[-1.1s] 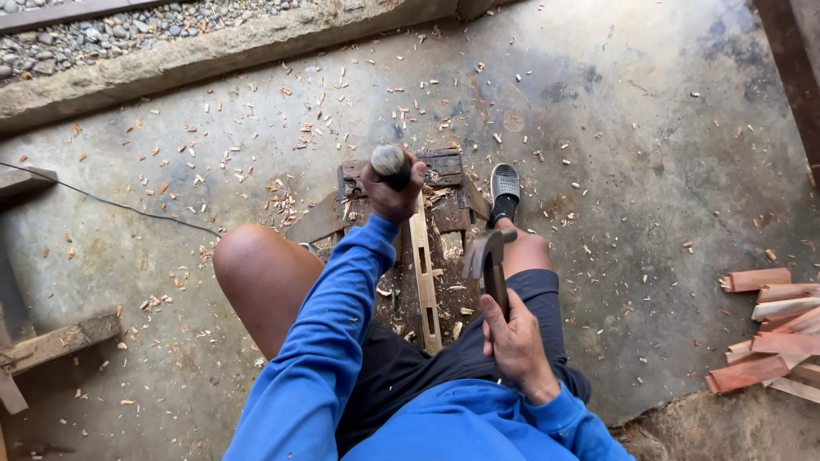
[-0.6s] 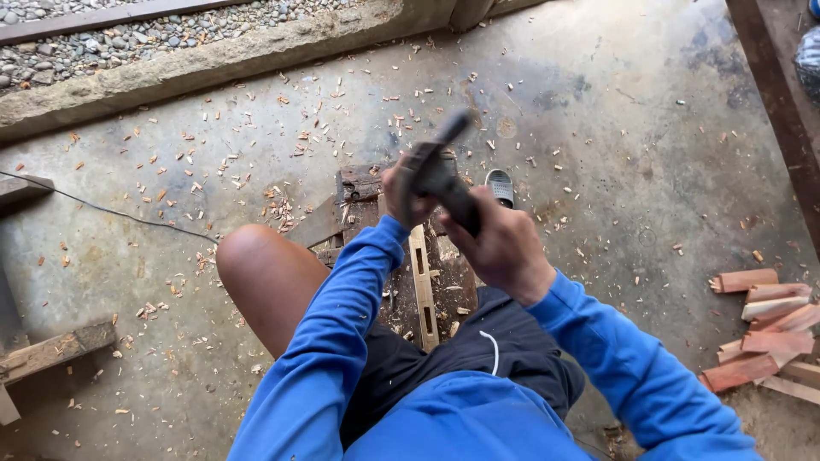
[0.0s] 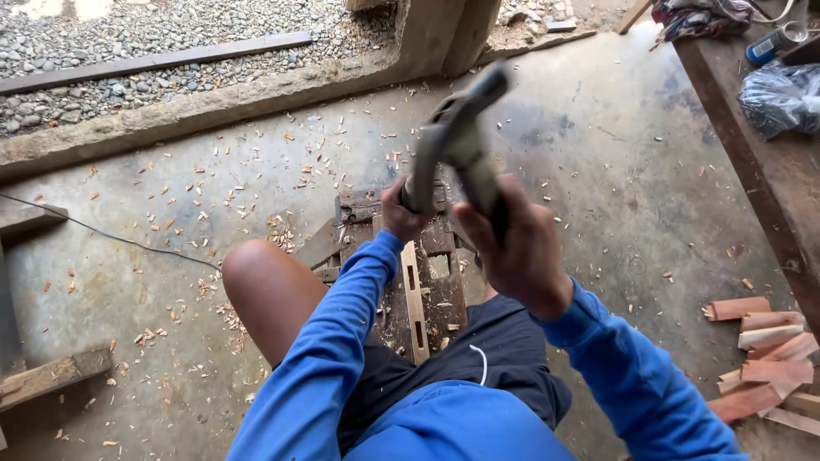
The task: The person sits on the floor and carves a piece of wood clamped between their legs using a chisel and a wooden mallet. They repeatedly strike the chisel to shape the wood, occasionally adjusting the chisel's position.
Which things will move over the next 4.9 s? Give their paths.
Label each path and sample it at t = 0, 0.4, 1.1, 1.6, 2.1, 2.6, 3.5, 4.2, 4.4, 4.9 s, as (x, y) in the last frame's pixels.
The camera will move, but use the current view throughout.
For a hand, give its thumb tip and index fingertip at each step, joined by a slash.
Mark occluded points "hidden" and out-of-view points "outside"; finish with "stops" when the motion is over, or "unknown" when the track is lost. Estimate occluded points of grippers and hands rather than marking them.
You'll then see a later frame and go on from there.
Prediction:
claw hammer: (469, 156) (464, 209) (495, 225) (495, 190) (432, 202) (444, 205) (548, 328) (526, 306) (516, 303) (507, 284)
black-handled chisel: (410, 202) (392, 156) (398, 186) (399, 190) hidden hidden (456, 289) stops
wooden-handled chisel: hidden hidden hidden hidden hidden hidden hidden (425, 272) (432, 289) (433, 282)
left hand: (438, 195)/(428, 187) (418, 160)/(410, 150) (423, 184)/(414, 179) (424, 186)/(415, 182) (421, 184)/(419, 180) (434, 199)/(422, 173) (430, 225)/(422, 206) (455, 268)/(438, 259) (459, 280)/(449, 276) (458, 281)/(451, 271)
right hand: (459, 210)/(481, 201) (456, 238)/(472, 243) (484, 256)/(484, 263) (481, 232)/(475, 221) (447, 226)/(468, 212) (449, 238)/(468, 230) (542, 331)/(534, 348) (519, 318)/(516, 332) (509, 320)/(507, 335) (499, 312)/(501, 314)

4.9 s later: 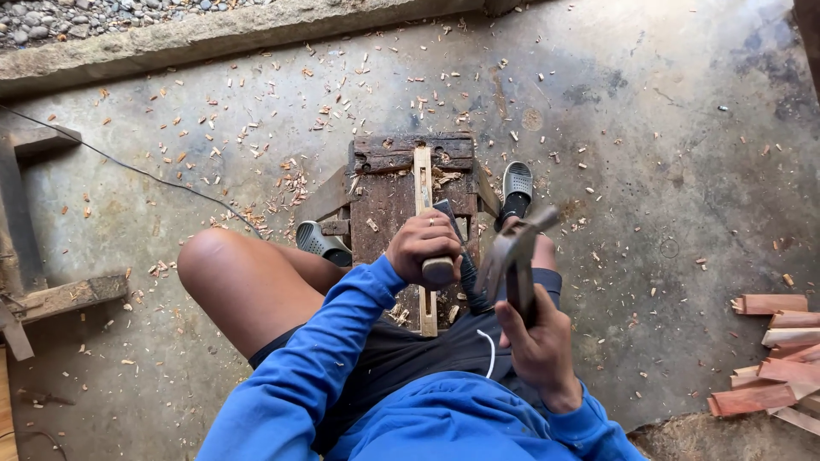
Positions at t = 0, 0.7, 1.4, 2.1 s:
claw hammer: (518, 275) (501, 376) (481, 409) (490, 291)
wooden-handled chisel: (436, 264) (434, 275) (431, 275) (387, 48)
left hand: (464, 266)/(457, 255) (456, 278)/(453, 268) (448, 281)/(450, 273) (400, 42)/(369, 23)
right hand: (504, 306)/(506, 306) (469, 348)/(480, 331) (464, 370)/(479, 354) (474, 308)/(483, 311)

